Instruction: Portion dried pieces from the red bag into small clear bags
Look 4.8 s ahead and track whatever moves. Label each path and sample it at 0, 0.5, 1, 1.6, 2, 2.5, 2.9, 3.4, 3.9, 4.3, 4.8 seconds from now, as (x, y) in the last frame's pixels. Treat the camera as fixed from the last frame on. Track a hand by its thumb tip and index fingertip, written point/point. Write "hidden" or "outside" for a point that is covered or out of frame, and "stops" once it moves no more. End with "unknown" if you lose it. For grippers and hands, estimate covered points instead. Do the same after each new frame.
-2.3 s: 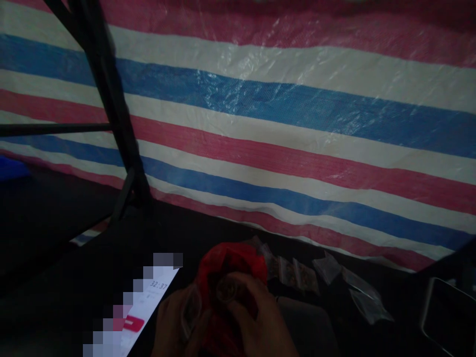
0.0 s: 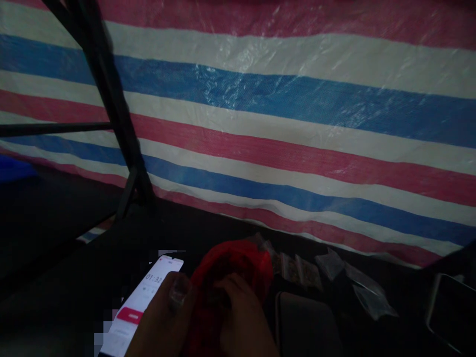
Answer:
small clear zip bag: (178, 295) (196, 276) (185, 280) (202, 296) (198, 298) (206, 286) (195, 276) (189, 277) (198, 286) (208, 291) (195, 289)
small shiny scoop cup: (221, 295) (239, 285) (228, 283) (218, 289) (203, 292) (237, 279) (239, 280) (234, 285) (234, 275) (216, 283) (240, 271)
left hand: (196, 279)/(192, 289) (206, 269)/(204, 272) (203, 278)/(200, 267) (211, 286)/(209, 272) (212, 291)/(214, 278) (217, 279)/(215, 274) (208, 275)/(205, 274) (205, 273)/(202, 275) (213, 275)/(211, 273) (218, 283)/(220, 272) (208, 278)/(209, 276)
right hand: (230, 316)/(205, 293) (251, 302)/(233, 277) (238, 295)/(226, 272) (227, 295)/(211, 278) (222, 302)/(193, 282) (249, 282)/(237, 269) (249, 287)/(238, 268) (236, 296)/(225, 278) (239, 285)/(235, 269) (230, 296)/(214, 279) (247, 279)/(236, 265)

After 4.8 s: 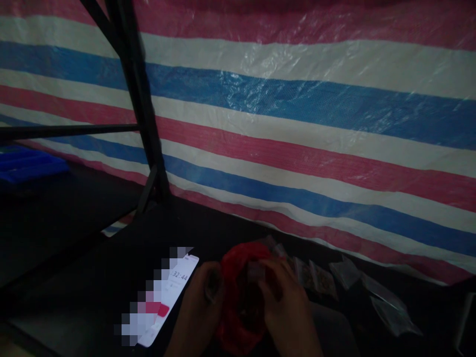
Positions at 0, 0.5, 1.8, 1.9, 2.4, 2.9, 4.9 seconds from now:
small clear zip bag: (212, 287) (211, 284) (219, 295) (219, 294) (222, 281) (253, 290) (245, 306)
small shiny scoop cup: (255, 272) (248, 290) (230, 288) (230, 286) (255, 276) hidden hidden
left hand: (225, 276)/(224, 275) (223, 278)/(222, 273) (236, 295)/(234, 276) (233, 294)/(231, 279) (226, 285)/(227, 261) (249, 308)/(225, 260) unknown
right hand: (262, 280)/(252, 265) (258, 307)/(243, 288) (248, 296)/(224, 278) (248, 295)/(226, 279) (260, 281)/(257, 266) (264, 276)/(260, 275) (251, 276)/(246, 267)

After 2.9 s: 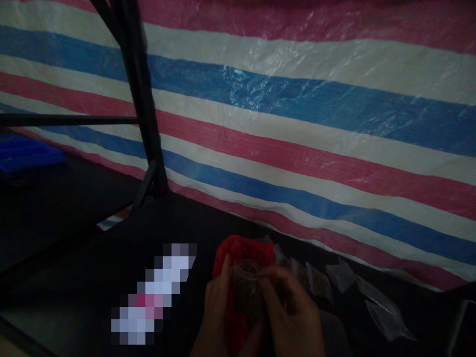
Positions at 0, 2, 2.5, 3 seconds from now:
small clear zip bag: (248, 290) (239, 305) (244, 316) (242, 304)
right hand: (260, 276)/(255, 275) (247, 275)/(242, 266) (250, 279)/(244, 275) (251, 286)/(247, 272)

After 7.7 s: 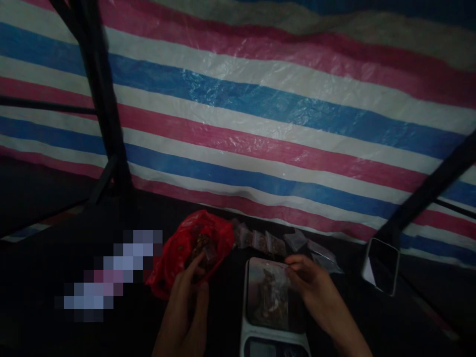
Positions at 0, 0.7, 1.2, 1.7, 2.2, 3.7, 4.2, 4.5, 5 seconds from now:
small clear zip bag: (269, 296) (269, 296) (269, 296) (271, 283) (225, 276) (199, 274) (220, 271) (262, 231) (280, 248)
left hand: (203, 276)/(202, 255) (221, 288)/(223, 270) (225, 289)/(227, 271) (230, 284)/(230, 269) (217, 264)/(215, 263) (188, 264)/(196, 265) unknown
right hand: (284, 264)/(283, 262) (303, 259)/(295, 257) (295, 264)/(286, 260) (279, 261)/(275, 263) (235, 253)/(236, 247) (191, 260)/(199, 247) (222, 246)/(230, 236) (254, 221)/(256, 220) (300, 244)/(296, 242)

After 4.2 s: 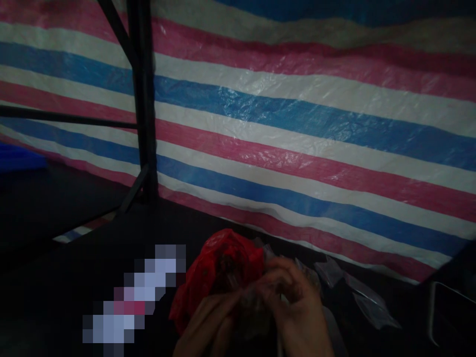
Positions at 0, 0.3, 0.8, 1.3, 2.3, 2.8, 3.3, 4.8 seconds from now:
small clear zip bag: (254, 311) (297, 260) (315, 283) stops
small shiny scoop cup: (234, 282) (234, 282) (234, 282) (234, 282) (227, 275) (235, 286) (228, 291) (208, 298)
red plastic bag of dried pieces: (219, 275) (219, 275) (219, 275) (224, 275) (225, 274) (227, 276) (224, 280) (224, 264)
small clear zip bag: (329, 271) (329, 271) (329, 271) (336, 271) (192, 286) (181, 279) (171, 280) (205, 303)
right hand: (260, 282)/(266, 267) (290, 249)/(290, 247) (340, 280)/(332, 274) (332, 276)/(327, 275) (236, 284)/(229, 268) (251, 312)/(231, 277) (237, 310)/(221, 280) (227, 301)/(194, 295)

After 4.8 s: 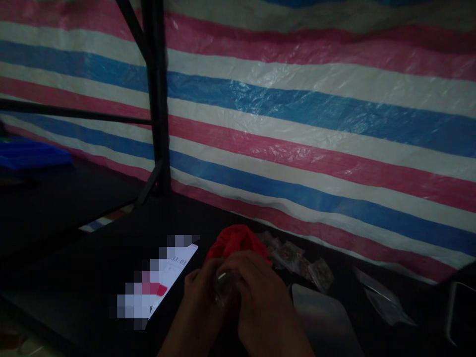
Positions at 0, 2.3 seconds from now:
small shiny scoop cup: (224, 283) (236, 277)
red plastic bag of dried pieces: (237, 254) (224, 274)
small clear zip bag: (219, 289) (198, 294)
left hand: (231, 279)/(231, 270) (204, 263)/(202, 267)
right hand: (242, 287)/(212, 279) (240, 289)/(219, 271)

